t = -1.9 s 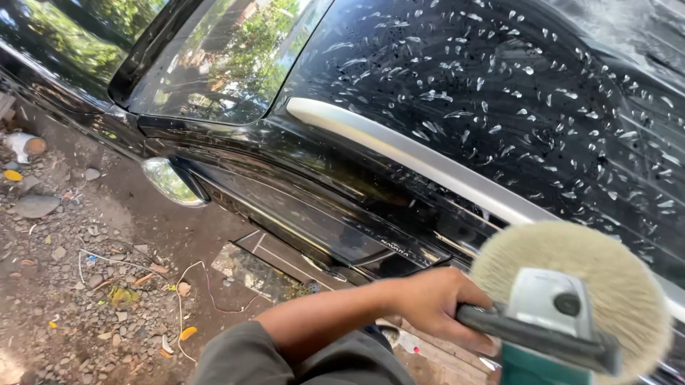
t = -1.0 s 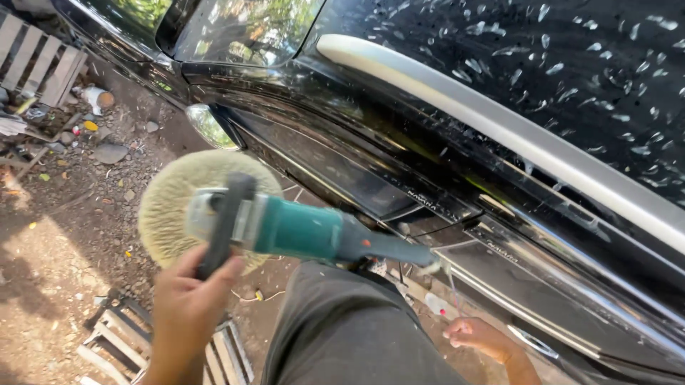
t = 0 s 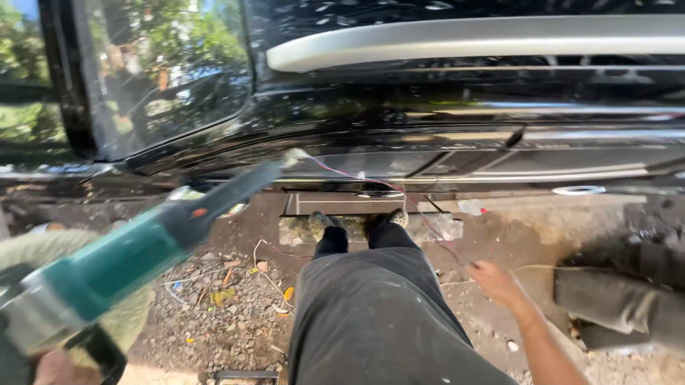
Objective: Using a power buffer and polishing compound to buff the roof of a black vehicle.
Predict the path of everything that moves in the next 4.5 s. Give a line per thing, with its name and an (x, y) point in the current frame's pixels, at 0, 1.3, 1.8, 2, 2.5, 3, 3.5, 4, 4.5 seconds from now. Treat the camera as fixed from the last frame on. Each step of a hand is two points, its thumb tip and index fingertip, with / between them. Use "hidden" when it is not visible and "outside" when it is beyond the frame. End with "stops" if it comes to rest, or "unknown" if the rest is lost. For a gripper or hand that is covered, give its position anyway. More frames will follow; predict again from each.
teal power buffer with wool pad: hidden (237, 275) (231, 249) (229, 238) (222, 207) (252, 132) (254, 98) (256, 96) (250, 64)
right hand: (468, 271)/(474, 277) (311, 84)/(324, 54) (272, 58)/(288, 28) (265, 106)/(275, 72) (281, 260)/(288, 244) (289, 210)/(301, 191) (276, 193)/(294, 160) (287, 186)/(299, 162) (282, 160)/(295, 137)

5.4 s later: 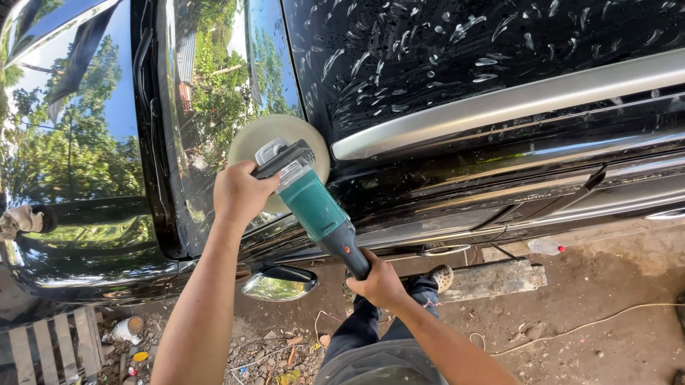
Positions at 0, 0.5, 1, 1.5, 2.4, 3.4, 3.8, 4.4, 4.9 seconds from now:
teal power buffer with wool pad: (302, 192) (302, 187) (299, 155) (296, 149) (343, 133) (297, 150) (292, 149) (331, 116) (311, 121)
left hand: (277, 175)/(264, 177) (276, 169)/(263, 171) (267, 138)/(254, 142) (265, 128)/(249, 131) (320, 105)/(304, 101) (266, 131)/(248, 130) (263, 126)/(247, 130) (327, 139)/(288, 124) (320, 152)/(321, 148)
right hand: (349, 280)/(355, 252) (345, 281)/(354, 248) (333, 239)/(344, 217) (334, 233)/(344, 220) (343, 231)/(353, 221) (327, 240)/(337, 226) (327, 252)/(338, 222) (348, 234)/(354, 214) (344, 231)/(350, 212)

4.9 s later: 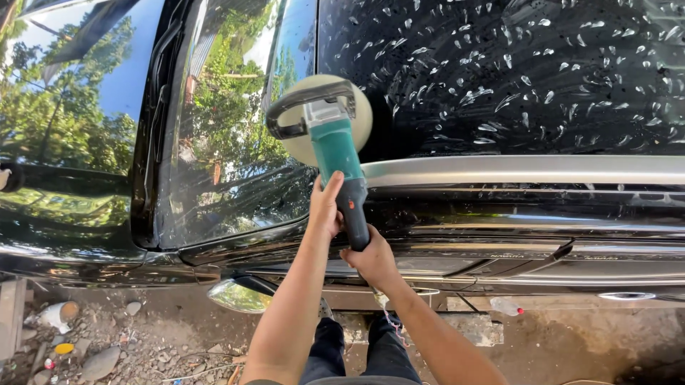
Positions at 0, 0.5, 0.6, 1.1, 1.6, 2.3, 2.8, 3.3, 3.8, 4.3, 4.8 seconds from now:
teal power buffer with wool pad: (334, 144) (299, 155) (301, 148) (302, 106) (314, 165) (410, 127) (478, 139) (408, 149) (343, 155) (386, 136) (461, 120)
left hand: (337, 173)/(335, 171) (309, 176)/(310, 176) (311, 169)/(312, 172) (312, 126)/(317, 133) (324, 191)/(324, 189) (413, 156)/(406, 155) (476, 169)/(456, 159) (407, 183)/(397, 168) (347, 186)/(342, 177) (386, 164)/(382, 164) (412, 147)/(411, 156)
right hand: (343, 252)/(351, 235) (324, 256)/(331, 238) (326, 250)/(334, 235) (329, 210)/(335, 195) (335, 271)/(343, 249) (382, 241)/(396, 224) (418, 238)/(430, 227) (374, 255)/(386, 238) (344, 263)/(351, 238) (376, 252)/(385, 219) (426, 232)/(438, 208)

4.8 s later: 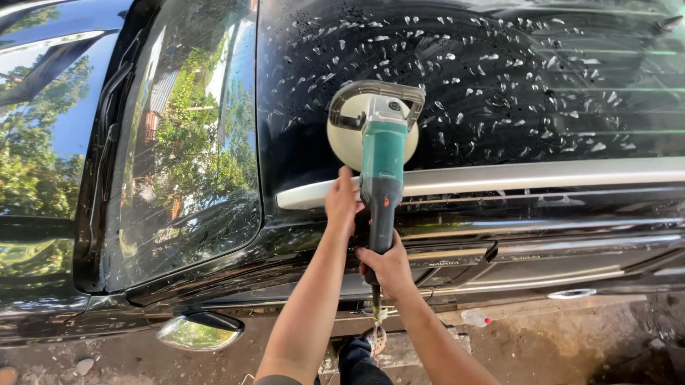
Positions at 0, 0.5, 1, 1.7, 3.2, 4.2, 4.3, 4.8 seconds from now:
teal power buffer with wool pad: (382, 147) (310, 142) (282, 131) (395, 124) (246, 144) (227, 61) (223, 53) (223, 25)
left hand: (346, 171)/(348, 180) (291, 188)/(276, 197) (288, 202)/(278, 205) (292, 204)/(277, 207) (292, 188)/(285, 195) (297, 196)/(286, 197) stops
right hand: (358, 252)/(369, 228) (335, 247)/(338, 221) (326, 230)/(323, 204) (388, 234)/(395, 212) (324, 213)/(307, 191) (279, 132)/(273, 115) (275, 125)/(269, 107) (260, 96)/(256, 79)

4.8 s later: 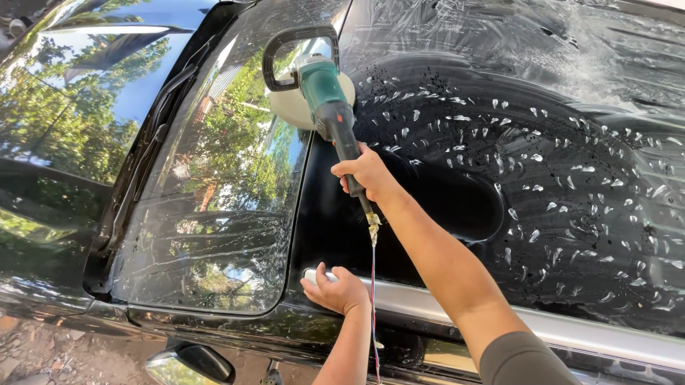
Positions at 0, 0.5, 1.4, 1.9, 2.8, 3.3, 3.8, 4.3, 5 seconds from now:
teal power buffer with wool pad: (321, 91) (359, 95) (481, 123) (479, 127) (344, 116) (356, 134) (436, 142) (484, 156) (407, 157)
right hand: (335, 170)/(335, 147) (361, 179)/(364, 158) (447, 208)/(459, 185) (436, 211)/(451, 186) (337, 210)/(343, 182) (351, 231)/(358, 201) (404, 236)/(415, 207) (433, 247)/(449, 220) (378, 258)/(390, 228)

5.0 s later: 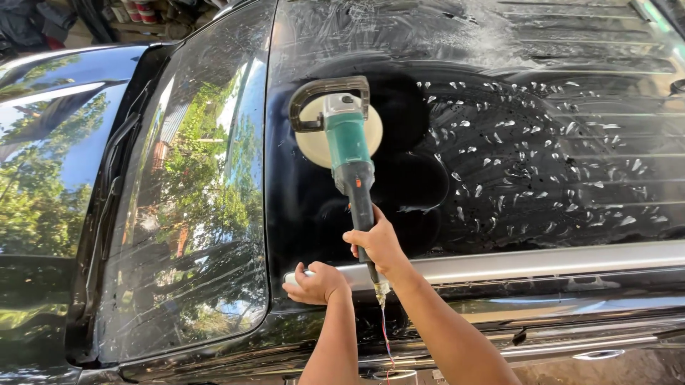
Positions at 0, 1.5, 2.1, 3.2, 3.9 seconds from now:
teal power buffer with wool pad: (346, 139) (344, 146) (416, 147) (345, 171) (308, 194)
left hand: (309, 267)/(304, 265) (304, 267)/(301, 265) (305, 268)/(304, 266) (347, 361)/(338, 361) outside
right hand: (346, 236)/(351, 207) (355, 244)/(355, 215) (405, 243)/(410, 217) (337, 265)/(346, 233) (307, 291)/(312, 258)

